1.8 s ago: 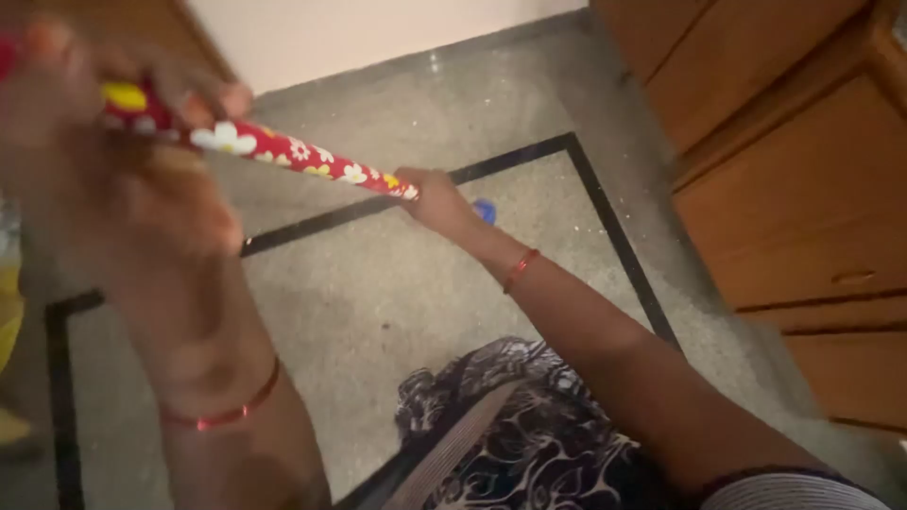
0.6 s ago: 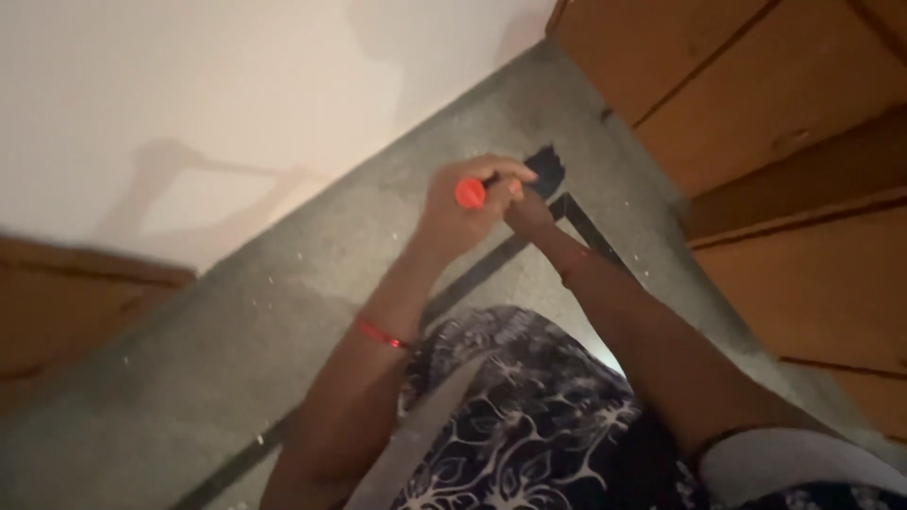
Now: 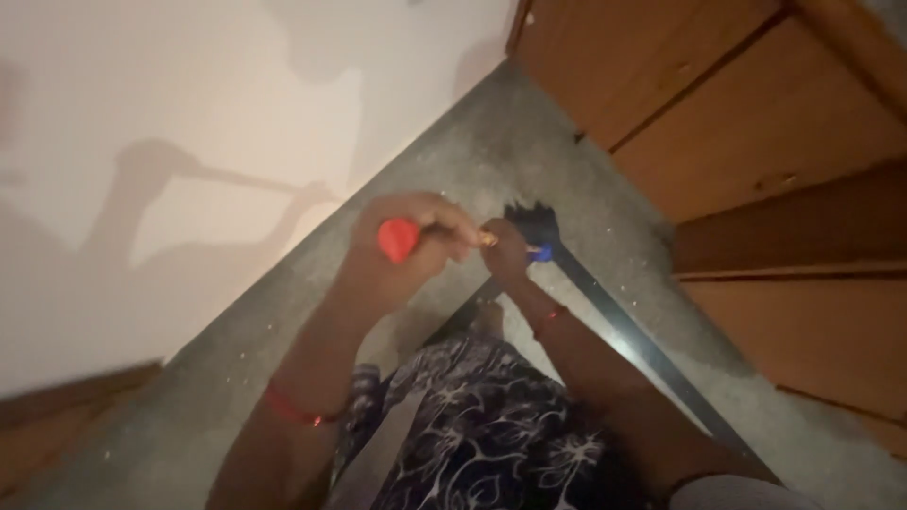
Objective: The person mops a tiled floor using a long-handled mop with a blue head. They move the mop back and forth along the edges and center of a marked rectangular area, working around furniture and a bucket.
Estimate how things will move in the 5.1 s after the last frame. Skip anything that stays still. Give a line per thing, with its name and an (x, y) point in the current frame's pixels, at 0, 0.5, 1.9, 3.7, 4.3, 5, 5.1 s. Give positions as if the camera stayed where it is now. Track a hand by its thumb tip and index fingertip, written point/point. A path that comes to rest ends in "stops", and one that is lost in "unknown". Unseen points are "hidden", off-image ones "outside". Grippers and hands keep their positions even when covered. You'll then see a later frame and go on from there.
mop with red floral handle and blue head: (489, 239) (496, 90) (505, 102) (524, 83) (511, 91) (497, 82) (498, 80)
left hand: (449, 238)/(468, 238) (516, 90)/(534, 76) (518, 135)/(522, 118) (587, 154)/(580, 159) (554, 136)/(556, 125) (511, 136)/(504, 121) (516, 146)/(507, 140)
right hand: (482, 234)/(484, 229) (476, 119)/(479, 121) (494, 134)/(498, 146) (518, 104)/(509, 91) (504, 123)/(503, 127) (492, 108)/(495, 123) (493, 97)/(497, 113)

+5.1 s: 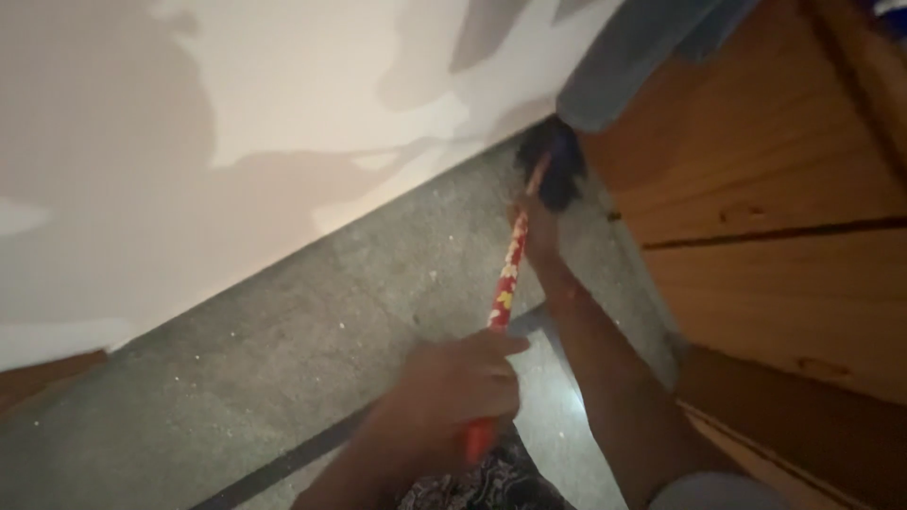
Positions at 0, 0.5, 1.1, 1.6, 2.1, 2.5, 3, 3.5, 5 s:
mop with red floral handle and blue head: (520, 227) (546, 293) (520, 357) (428, 312) (508, 373) (615, 417) (549, 367) (436, 363) outside
left hand: (498, 426)/(489, 419) (486, 434)/(477, 442) (428, 497)/outside outside outside outside outside outside outside
right hand: (518, 201)/(518, 220) (536, 274)/(538, 276) (528, 318)/(529, 322) (431, 268)/(430, 273) (500, 332)/(502, 326) (591, 375)/(593, 372) (531, 304)/(527, 309) (435, 311)/(436, 308) (357, 441)/(354, 433)

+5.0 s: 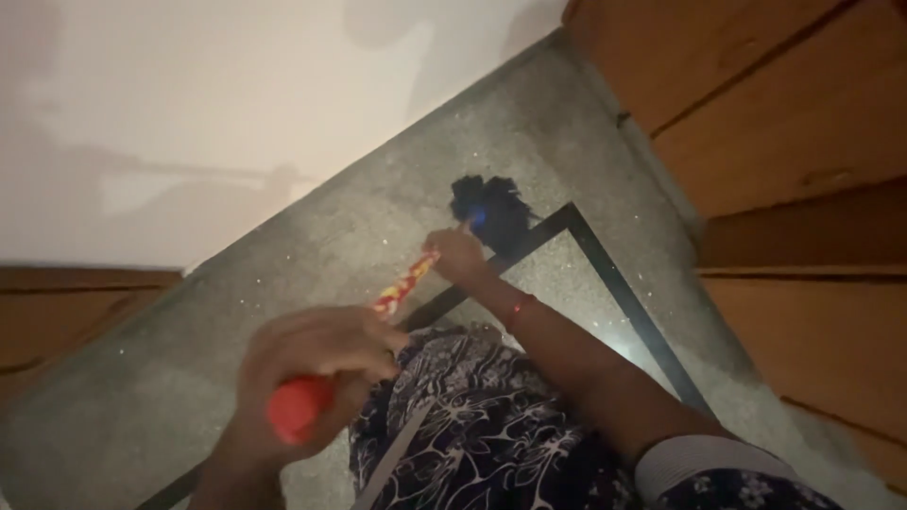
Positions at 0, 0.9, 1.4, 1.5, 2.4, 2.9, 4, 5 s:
mop with red floral handle and blue head: (429, 259) (399, 214) (335, 286) (331, 294) (547, 107) (388, 183) (277, 315) (402, 214)
left hand: (376, 367)/(387, 371) (413, 358)/(418, 333) (432, 420)/(433, 386) (427, 422)/(420, 399) (548, 259)/(558, 247) (440, 356)/(447, 327) (446, 445)/(444, 433) (362, 405)/(361, 426)
right hand: (432, 256)/(429, 253) (397, 218)/(404, 213) (334, 291)/(334, 287) (336, 295)/(334, 292) (547, 90)/(541, 95) (390, 175)/(394, 173) (303, 287)/(299, 284) (417, 191)/(421, 189)

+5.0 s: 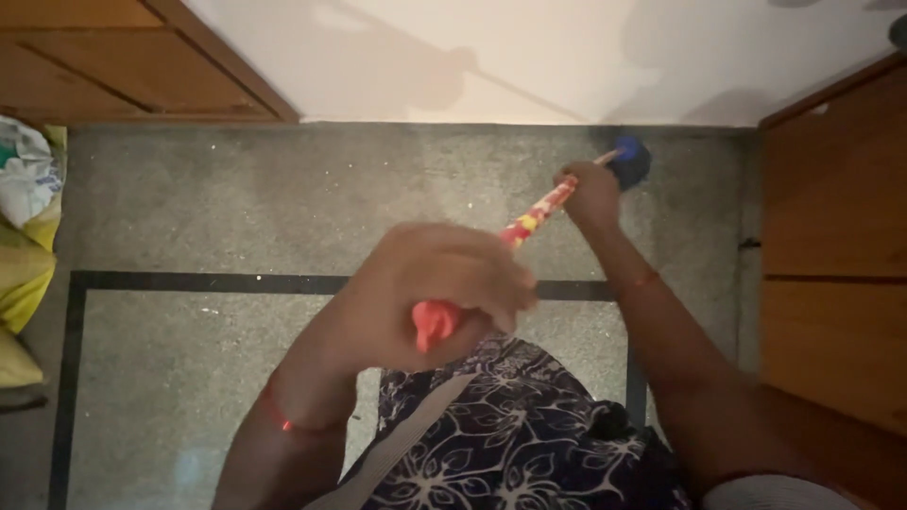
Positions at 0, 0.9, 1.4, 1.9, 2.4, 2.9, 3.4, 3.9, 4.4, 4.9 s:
mop with red floral handle and blue head: (564, 188) (405, 260) (484, 246) (506, 304) (300, 411) (156, 477) (268, 438) (466, 367) (509, 364) (279, 418)
left hand: (502, 310)/(499, 325) (322, 355)/(340, 354) (574, 293)/(593, 303) (512, 365)/(516, 383) outside outside outside (367, 444)/(369, 472) (474, 464)/(476, 483) outside
right hand: (559, 180)/(563, 180) (401, 268)/(402, 257) (547, 267)/(550, 260) (550, 314)/(557, 313) (361, 352)/(367, 355) (221, 427)/(226, 423) (317, 403)/(322, 399) (491, 340)/(498, 342) (532, 328)/(538, 331) (346, 361)/(349, 358)

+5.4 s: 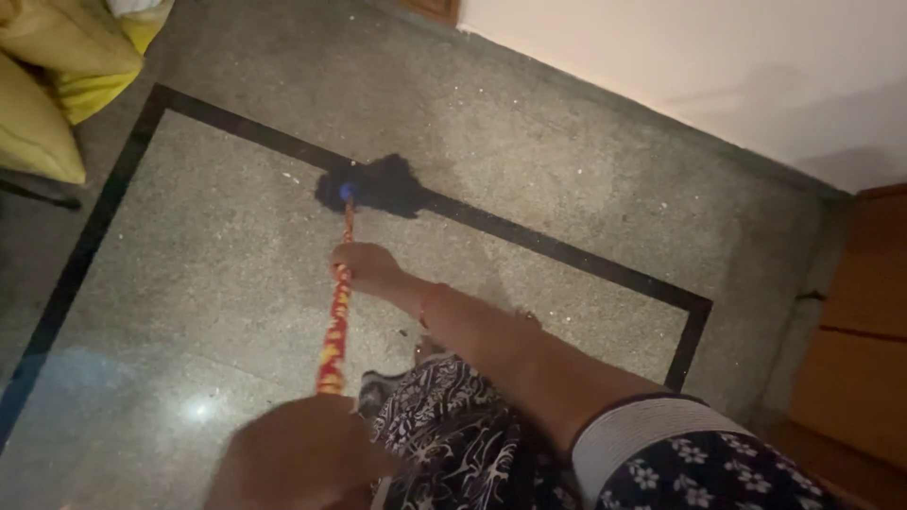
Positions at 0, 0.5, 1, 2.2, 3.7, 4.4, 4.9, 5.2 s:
mop with red floral handle and blue head: (343, 278) (432, 223) (512, 177) outside outside (520, 59) outside outside
left hand: (356, 476)/(376, 472) (348, 341)/(354, 349) (434, 164)/(442, 162) outside outside (438, 26)/(436, 14) outside outside
right hand: (341, 274)/(343, 269) (440, 222)/(443, 222) (509, 195)/(517, 194) (520, 35)/(517, 36) (437, 47)/(436, 45) (520, 109)/(530, 112) (353, 50)/(354, 49) (285, 60)/(288, 58)

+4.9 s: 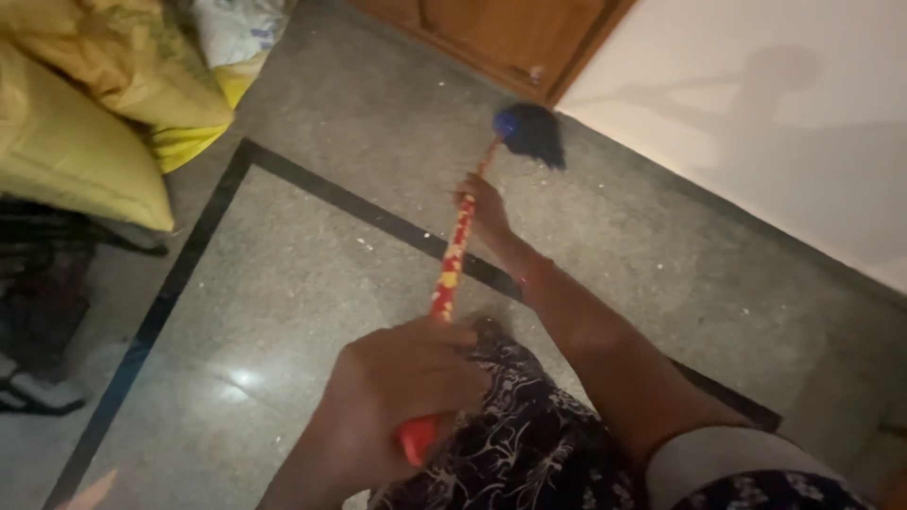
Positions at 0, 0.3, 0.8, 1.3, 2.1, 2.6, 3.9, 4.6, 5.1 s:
mop with red floral handle and blue head: (466, 207) (391, 218) (534, 230) (617, 276) (348, 262) (363, 300) (187, 348) (204, 364) (179, 281)
left hand: (458, 401)/(472, 395) (375, 394)/(383, 396) (489, 371)/(488, 378) (588, 346)/(591, 358) (235, 487)/(242, 482) (145, 454)/(145, 456) outside outside outside
right hand: (459, 199)/(460, 198) (393, 214)/(396, 211) (526, 219)/(526, 217) (601, 262)/(604, 260) (380, 231)/(381, 234) (392, 271)/(403, 268) (259, 290)/(263, 289) (294, 318)/(305, 312) (292, 265)/(295, 265)

